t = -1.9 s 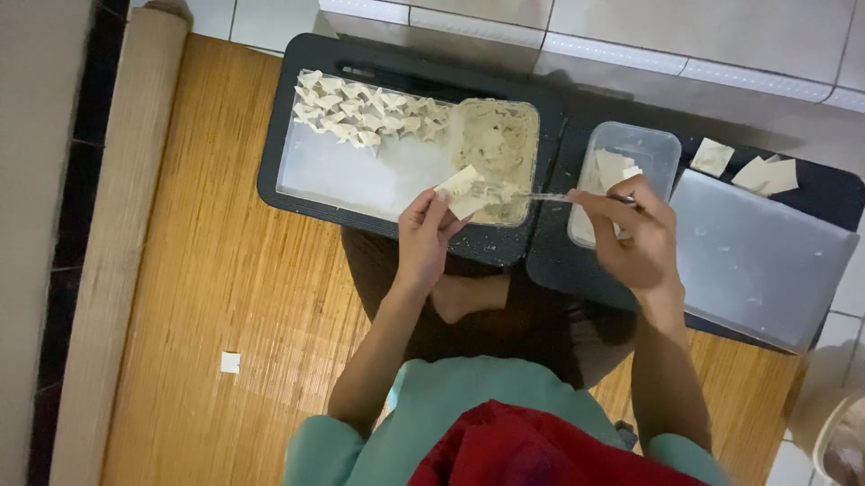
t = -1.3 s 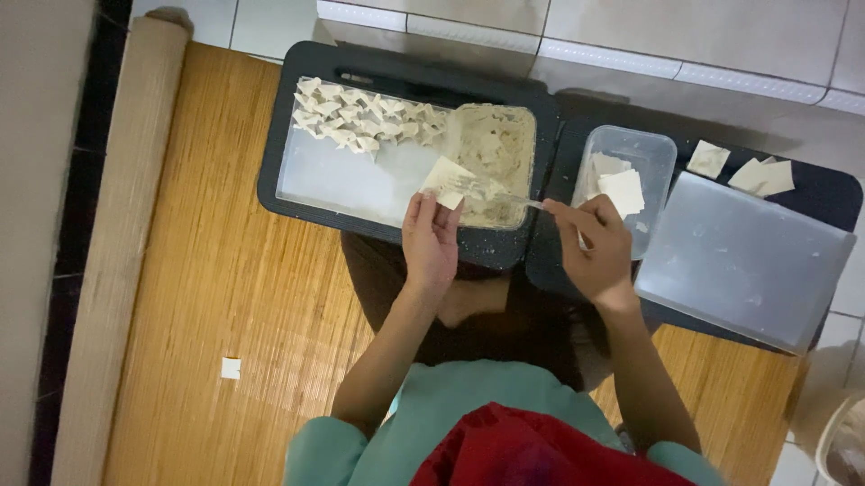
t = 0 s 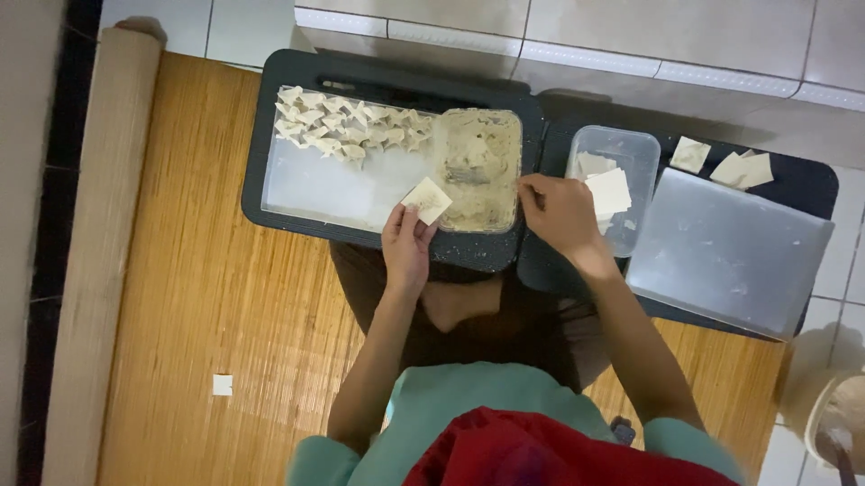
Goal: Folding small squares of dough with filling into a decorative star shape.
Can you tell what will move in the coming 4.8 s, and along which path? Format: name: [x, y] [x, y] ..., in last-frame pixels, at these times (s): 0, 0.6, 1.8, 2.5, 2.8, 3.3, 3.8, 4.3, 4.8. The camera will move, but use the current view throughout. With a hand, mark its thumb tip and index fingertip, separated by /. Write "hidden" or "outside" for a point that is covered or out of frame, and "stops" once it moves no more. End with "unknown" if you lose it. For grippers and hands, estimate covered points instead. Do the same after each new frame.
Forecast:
square dough wrapper with filling: [427, 200] [429, 201] [431, 199] [432, 199] [432, 200] [431, 198] [446, 191] [442, 189] [432, 187]
metal fork: [501, 181] [511, 187] [508, 188] [501, 178] [502, 183] [516, 186] [518, 204] [509, 218] [506, 210]
right hand: [523, 188]/[518, 188] [530, 181]/[521, 184] [528, 186]/[520, 186] [520, 187]/[517, 189] [523, 189]/[518, 189] [545, 187]/[535, 186] [558, 213]/[543, 206] [553, 231]/[537, 228] [557, 219]/[536, 215]

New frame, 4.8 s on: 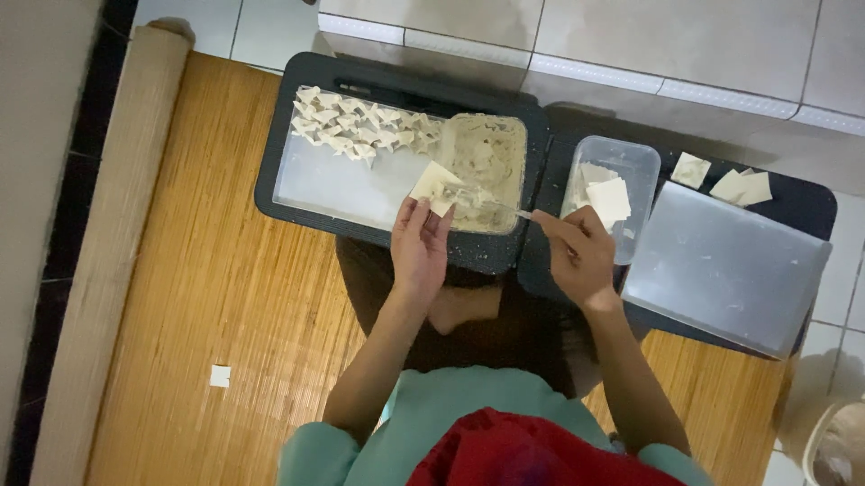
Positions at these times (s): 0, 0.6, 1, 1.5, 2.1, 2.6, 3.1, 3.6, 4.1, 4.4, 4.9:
square dough wrapper with filling: [438, 188] [435, 187] [435, 188] [429, 188] [462, 214] [449, 192] [435, 188] [429, 187] [440, 197] [460, 210] [483, 220]
metal fork: [507, 209] [506, 206] [510, 209] [501, 210] [545, 214] [530, 203] [524, 202] [536, 195] [525, 211] stops
left hand: [423, 206]/[424, 191] [421, 207]/[423, 190] [420, 209]/[420, 195] [417, 210]/[414, 190] [438, 206]/[448, 204] [423, 192]/[435, 184] [408, 196]/[419, 189] [402, 195]/[412, 183] [410, 206]/[417, 190] [436, 225]/[436, 211] [498, 254]/[453, 206]
right hand: [556, 221]/[535, 215] [554, 217]/[534, 212] [556, 218]/[539, 217] [543, 221]/[523, 216] [599, 203]/[578, 206] [572, 208]/[553, 203] [575, 213]/[557, 207] [577, 209]/[565, 199] [528, 216]/[529, 193] [491, 231]/[492, 209] [504, 234]/[507, 203]

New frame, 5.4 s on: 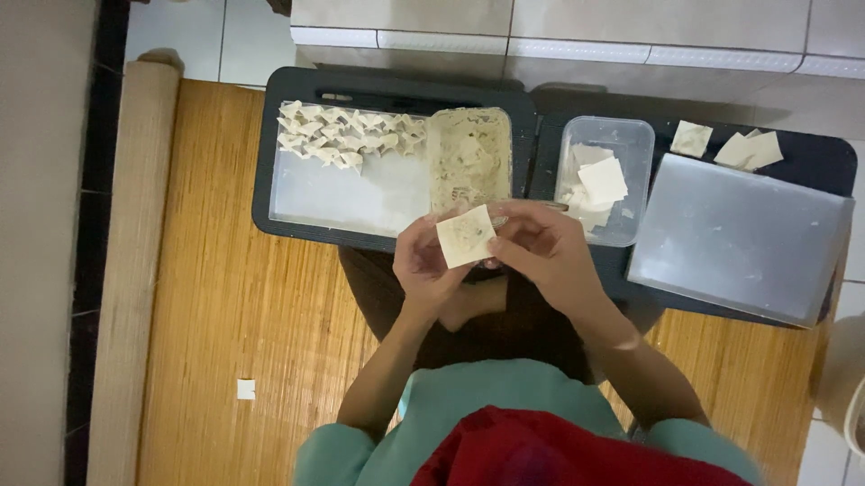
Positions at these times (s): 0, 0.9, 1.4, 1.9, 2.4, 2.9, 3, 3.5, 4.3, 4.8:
square dough wrapper with filling: [466, 236] [477, 248] [481, 252] [483, 247] [487, 245] [504, 253] [506, 257] [510, 268] [524, 243] [533, 240]
left hand: [480, 257]/[431, 217] [484, 268]/[435, 211] [490, 261]/[472, 236] [490, 247]/[472, 230] [491, 247]/[473, 233] [501, 246]/[495, 237] [501, 249]/[496, 242] [507, 259]/[508, 250] [514, 259]/[519, 248] [520, 257]/[525, 240]
right hand: [489, 246]/[490, 212] [499, 244]/[491, 232] [506, 230]/[498, 247] [507, 229]/[504, 245] [511, 226]/[497, 226] [532, 251]/[514, 242] [527, 265]/[513, 246] [505, 276]/[508, 262] [522, 237]/[515, 218] [525, 234]/[528, 217]

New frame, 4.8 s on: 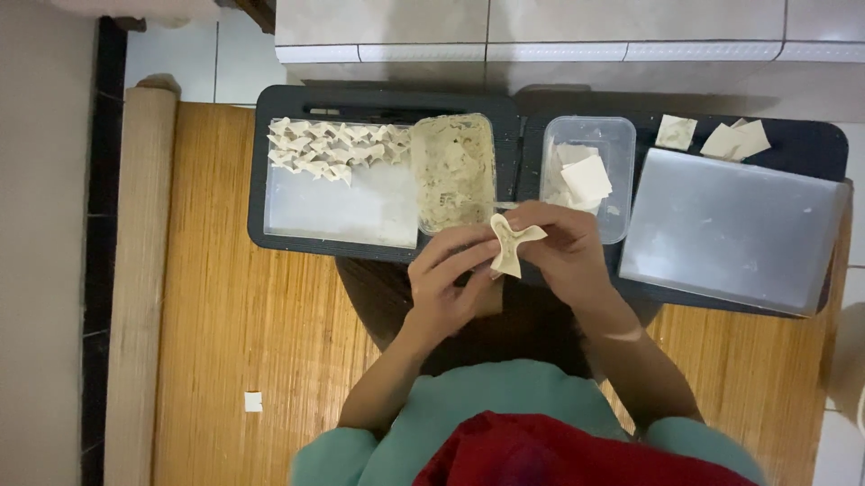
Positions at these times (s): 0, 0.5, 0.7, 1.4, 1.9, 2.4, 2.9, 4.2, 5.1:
square dough wrapper with filling: [511, 243] [510, 248] [515, 248] [516, 258] [492, 239] [501, 257] [507, 271] [500, 238] [498, 249]
left hand: [497, 260]/[501, 243] [502, 258]/[494, 249] [511, 256]/[477, 227] [500, 254]/[507, 224] [486, 239]/[474, 232] [497, 258]/[463, 242] [505, 277]/[468, 248] [489, 264]/[429, 218] [496, 259]/[446, 238]
right hand: [504, 237]/[506, 220] [510, 243]/[502, 229] [510, 243]/[503, 212] [528, 253]/[513, 257] [511, 260]/[504, 240] [508, 258]/[514, 238] [511, 277]/[519, 263] [508, 237]/[513, 223] [506, 238]/[505, 231]

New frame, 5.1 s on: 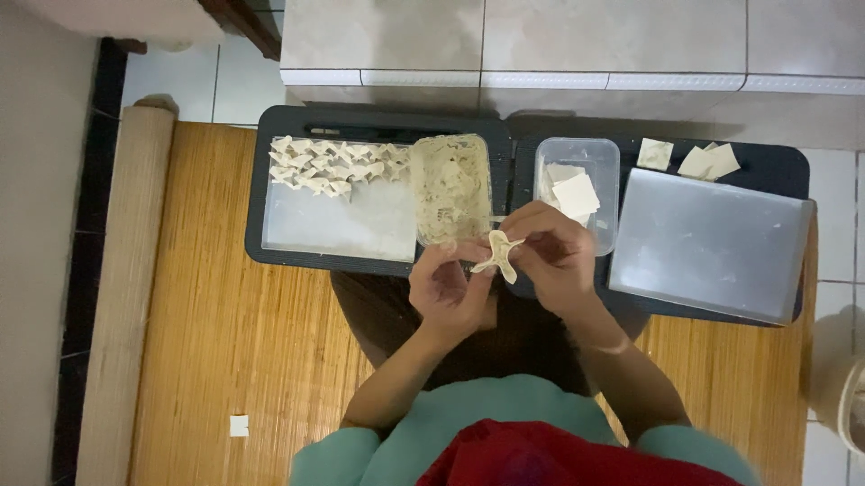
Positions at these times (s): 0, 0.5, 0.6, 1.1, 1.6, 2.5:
square dough wrapper with filling: [500, 254] [488, 258] [485, 251] [494, 268] [491, 258] [463, 255]
left hand: [498, 264]/[451, 243] [478, 266]/[467, 249] [462, 280]/[433, 225] [477, 263]/[470, 228] [474, 257]/[449, 237] [458, 258]/[422, 234]
right hand: [507, 243]/[506, 237] [494, 248]/[486, 241] [498, 241]/[492, 235] [498, 250]/[494, 242] [502, 235]/[498, 242] [473, 254]/[466, 240]

